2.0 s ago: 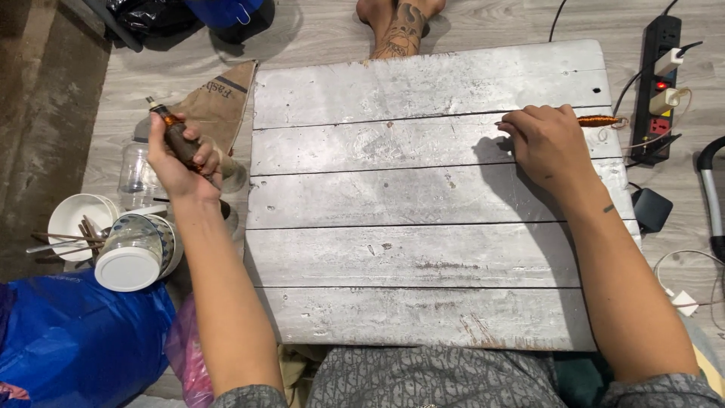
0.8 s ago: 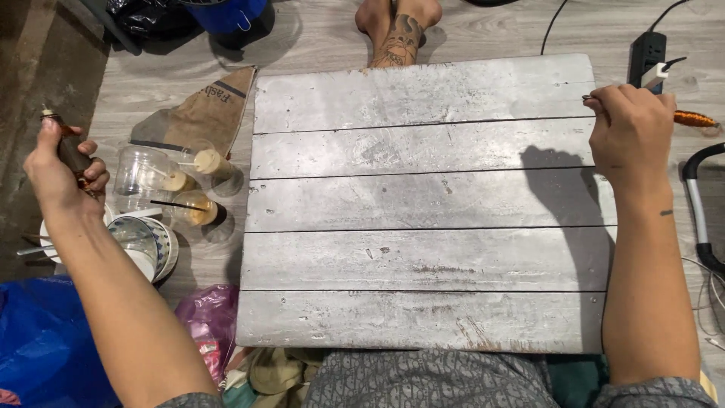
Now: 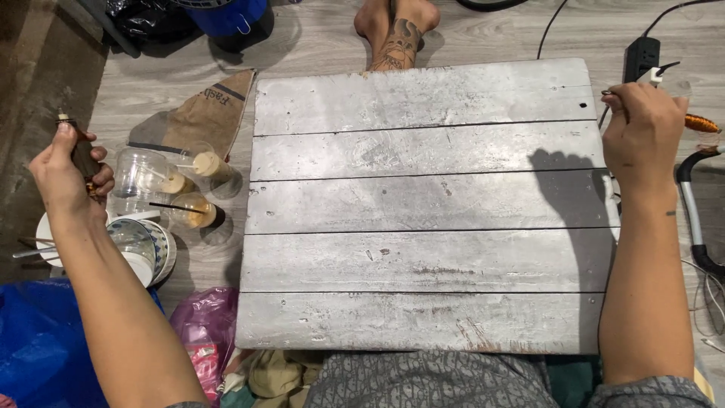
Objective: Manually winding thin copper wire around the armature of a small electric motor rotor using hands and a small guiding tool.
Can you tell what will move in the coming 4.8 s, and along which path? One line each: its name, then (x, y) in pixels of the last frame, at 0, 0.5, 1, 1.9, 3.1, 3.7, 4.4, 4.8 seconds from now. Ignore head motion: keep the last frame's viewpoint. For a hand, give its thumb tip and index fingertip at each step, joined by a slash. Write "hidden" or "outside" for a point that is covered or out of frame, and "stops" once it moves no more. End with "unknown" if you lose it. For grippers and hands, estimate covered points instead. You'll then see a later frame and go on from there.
small motor rotor with copper windings: (82, 155) (105, 150) (216, 157) (389, 229) (381, 220) (384, 218) (393, 229) (382, 210)
pen wrapped with copper wire: (663, 111) (596, 120) (547, 138) stops
left hand: (64, 124)/(86, 135) (92, 113)/(114, 127) (215, 127)/(233, 144) (406, 253)/(395, 243) (384, 241)/(382, 228) (386, 238)/(379, 229) (397, 247)/(392, 241) (385, 228)/(383, 220)
right hand: (616, 92)/(607, 96) (542, 112)/(540, 114) (502, 137)/(497, 117) (427, 231)/(421, 231) (409, 239)/(405, 239) (400, 233)/(412, 235) (413, 221)/(416, 218) (411, 227)/(409, 225)

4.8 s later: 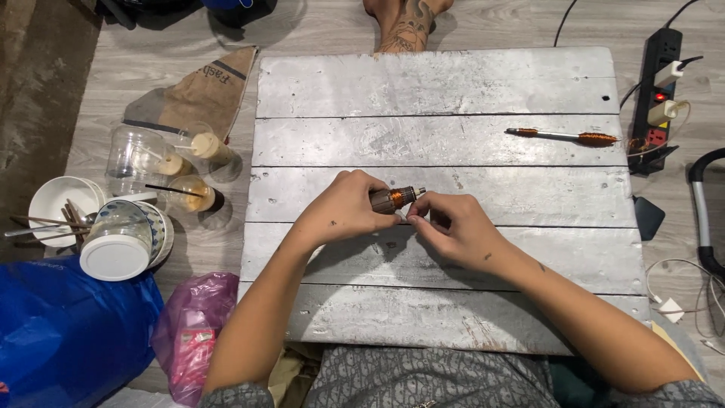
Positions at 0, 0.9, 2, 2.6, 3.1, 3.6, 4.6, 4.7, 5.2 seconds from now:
small motor rotor with copper windings: (386, 201) (399, 194) (408, 198) (412, 201) (411, 200) (407, 197) (414, 204) stops
left hand: (389, 220)/(387, 212) (414, 201)/(414, 212) (426, 207)/(430, 208) (428, 210)/(432, 209) (428, 208)/(431, 206) (429, 197)/(430, 190) (434, 213)/(433, 201) stops
right hand: (416, 220)/(414, 217) (449, 212)/(449, 213) (440, 217)/(441, 218) (455, 203)/(445, 199) (446, 204)/(447, 210) (440, 206)/(445, 215) (450, 214)/(448, 213) (450, 214)/(446, 217) (444, 219)/(442, 221)

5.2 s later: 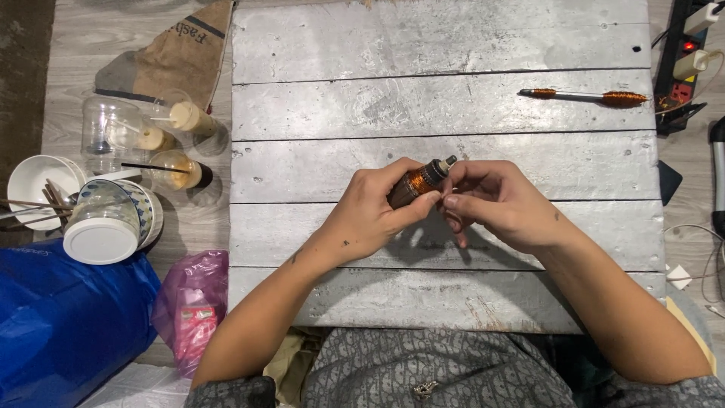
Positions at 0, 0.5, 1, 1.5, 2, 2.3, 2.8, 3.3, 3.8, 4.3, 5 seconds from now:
small motor rotor with copper windings: (411, 186) (407, 179) (409, 183) (407, 181) (404, 176) (408, 179) (401, 173) (392, 162) (370, 151) (355, 138) (384, 165)
left hand: (433, 195)/(430, 186) (426, 188)/(427, 200) (429, 188)/(424, 189) (426, 187)/(422, 189) (422, 181)/(422, 187) (429, 183)/(421, 184) (423, 175)/(423, 185) (415, 164)/(417, 168) (391, 149)/(393, 161) (376, 138)/(375, 153) (405, 174)/(404, 177)
right hand: (447, 202)/(444, 204) (448, 190)/(442, 207) (452, 188)/(447, 214) (452, 198)/(445, 196) (450, 191)/(449, 187) (443, 195)/(442, 208) (434, 183)/(439, 183) (443, 185)/(445, 182) (455, 181)/(451, 179) (446, 187)/(451, 168) (433, 187)/(420, 198)

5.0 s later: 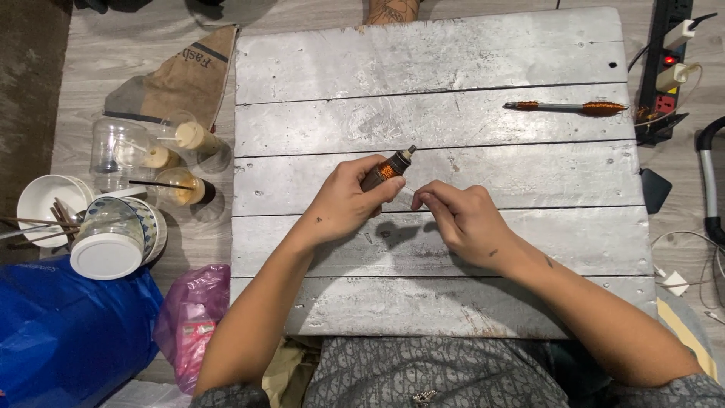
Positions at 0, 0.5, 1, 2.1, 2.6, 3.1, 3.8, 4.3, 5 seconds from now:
small motor rotor with copper windings: (379, 175) (379, 183) (403, 229) (373, 179) (388, 182) (404, 219) (400, 230) (390, 179) (360, 146)
pen wrapped with copper wire: (564, 108) (564, 108) (564, 108) (564, 108) (564, 108) (564, 108) (564, 108) (564, 108) (494, 154)
left hand: (399, 182)/(399, 186) (387, 207)/(389, 162) (402, 245)/(400, 211) (383, 192)/(382, 185) (391, 190)/(396, 169) (408, 229)/(400, 203) (406, 239)/(399, 209) (402, 189)/(407, 177) (377, 150)/(380, 147)
right hand: (426, 194)/(414, 205) (428, 197)/(421, 201) (425, 184)/(422, 179) (417, 205)/(416, 201) (420, 205)/(418, 202) (426, 196)/(422, 190) (428, 191)/(426, 187) (417, 200)/(416, 194) (478, 155)/(477, 148)

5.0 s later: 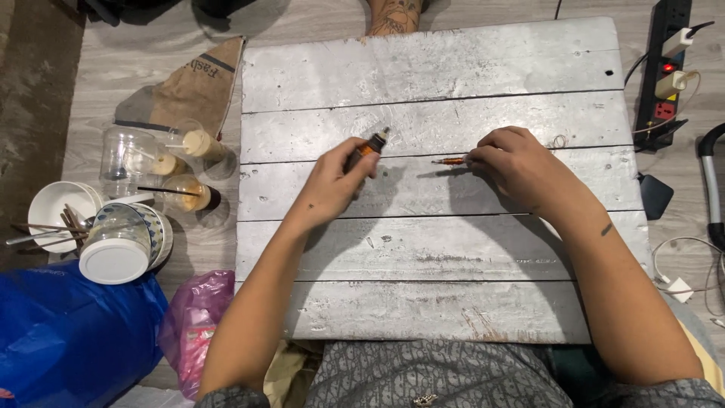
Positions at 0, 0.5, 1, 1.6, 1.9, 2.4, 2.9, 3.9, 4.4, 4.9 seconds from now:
small motor rotor with copper windings: (360, 155) (232, 123) (187, 124) (361, 168) (385, 187) (409, 240) (386, 190) (384, 196) (404, 235) (390, 184)
pen wrapped with copper wire: (487, 161) (531, 136) (538, 132) (544, 134) stops
left hand: (376, 158)/(380, 156) (224, 101)/(238, 99) (161, 95)/(184, 99) (376, 173)/(383, 168) (402, 198)/(405, 185) (413, 257)/(407, 223) (394, 198)/(375, 175) (391, 204)/(376, 181) (409, 249)/(400, 214) (398, 194)/(377, 167)
right hand: (474, 164)/(474, 157) (515, 143)/(508, 131) (534, 128)/(518, 118) (438, 186)/(428, 162) (421, 217)/(419, 216) (427, 215)/(426, 214) (420, 222)/(418, 217) (417, 226)/(414, 221) (427, 198)/(426, 197) (422, 207)/(417, 204)

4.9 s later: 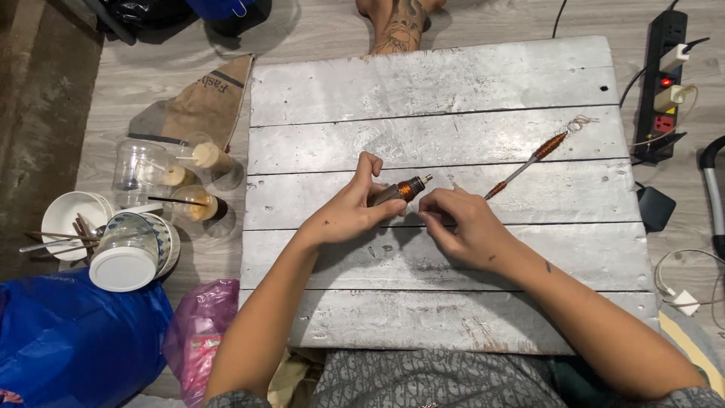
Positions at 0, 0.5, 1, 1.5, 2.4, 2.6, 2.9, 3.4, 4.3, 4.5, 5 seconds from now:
small motor rotor with copper windings: (393, 194) (407, 233) (394, 194) (371, 167) (282, 155) (288, 165) (325, 194) (379, 191) (410, 240) (410, 232) (399, 196)
pen wrapped with copper wire: (527, 164) (527, 164) (527, 164) (472, 187) (555, 149) stops
left hand: (401, 204)/(381, 177) (413, 246)/(405, 212) (409, 205)/(412, 194) (386, 170)/(393, 169) (280, 133)/(296, 133) (286, 151)/(307, 151) (330, 181)/(351, 184) (384, 192)/(398, 195) (413, 260)/(404, 233) (413, 248)/(404, 224) (406, 208)/(389, 181)
right hand: (425, 216)/(420, 213) (427, 216)/(423, 214) (423, 214)/(422, 211) (440, 191)/(434, 180) (528, 136)/(521, 117) (530, 133)/(524, 118) (526, 137)/(526, 112) (408, 219)/(407, 213) (427, 206)/(421, 205) (428, 212)/(420, 207) (434, 212)/(424, 209)

